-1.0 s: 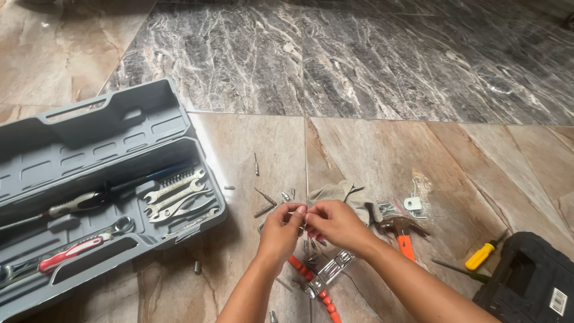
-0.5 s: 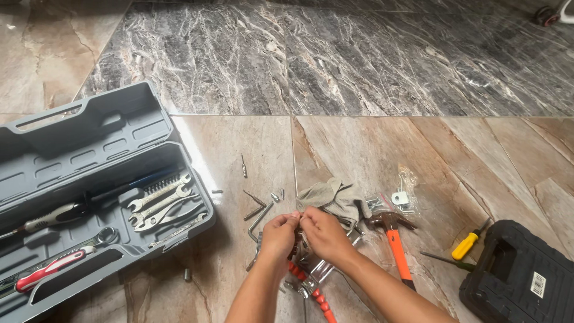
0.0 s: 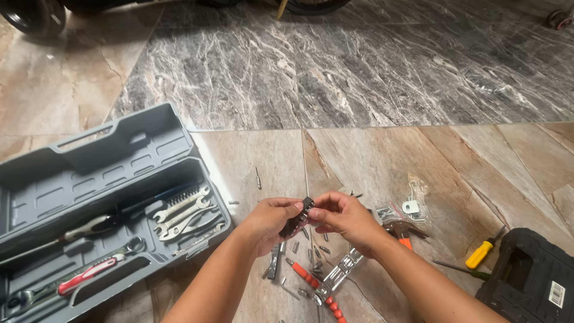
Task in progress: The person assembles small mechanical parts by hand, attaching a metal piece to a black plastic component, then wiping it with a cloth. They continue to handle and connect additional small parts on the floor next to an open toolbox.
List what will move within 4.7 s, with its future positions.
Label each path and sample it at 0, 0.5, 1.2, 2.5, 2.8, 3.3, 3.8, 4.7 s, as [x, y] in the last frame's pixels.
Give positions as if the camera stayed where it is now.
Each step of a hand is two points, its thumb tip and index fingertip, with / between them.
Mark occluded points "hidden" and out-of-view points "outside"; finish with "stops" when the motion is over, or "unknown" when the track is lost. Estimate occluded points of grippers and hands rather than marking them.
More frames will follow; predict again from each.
black plastic screwdriver bit holder: [297, 217] [297, 221] [299, 216] [313, 222] [309, 220] [320, 200] [318, 214] [316, 216]
left hand: [300, 205]/[306, 208] [300, 213]/[303, 212] [292, 213]/[286, 224] [298, 215]/[303, 218] [296, 217]/[303, 219] [300, 221]/[297, 231] [304, 216]/[310, 217] [307, 215]/[307, 215]
right hand: [313, 211]/[311, 207] [308, 211]/[304, 202] [299, 222]/[297, 216] [309, 230]/[305, 208] [306, 226]/[299, 208] [319, 211]/[315, 199] [319, 218]/[310, 204] [314, 226]/[317, 213]

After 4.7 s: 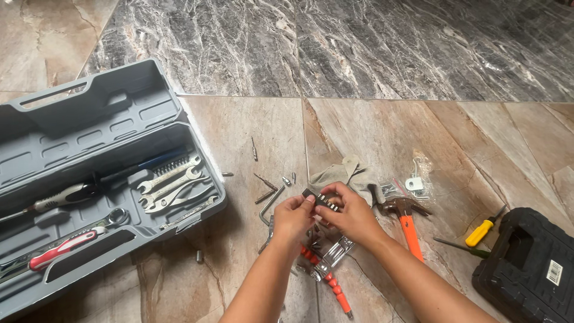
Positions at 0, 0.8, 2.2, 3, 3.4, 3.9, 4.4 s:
black plastic screwdriver bit holder: [320, 199] [320, 194] [313, 186] [314, 194] [318, 189] [308, 185] [308, 182]
left hand: [311, 197]/[310, 198] [310, 199]/[311, 197] [306, 183]/[307, 185] [308, 192]/[310, 195] [316, 187]/[321, 201] [311, 185]/[306, 194] [306, 184]/[306, 192]
right hand: [319, 210]/[322, 196] [325, 203]/[327, 192] [313, 202]/[320, 181] [312, 206]/[316, 196] [319, 202]/[320, 182] [319, 189]/[315, 196] [320, 182]/[317, 188]

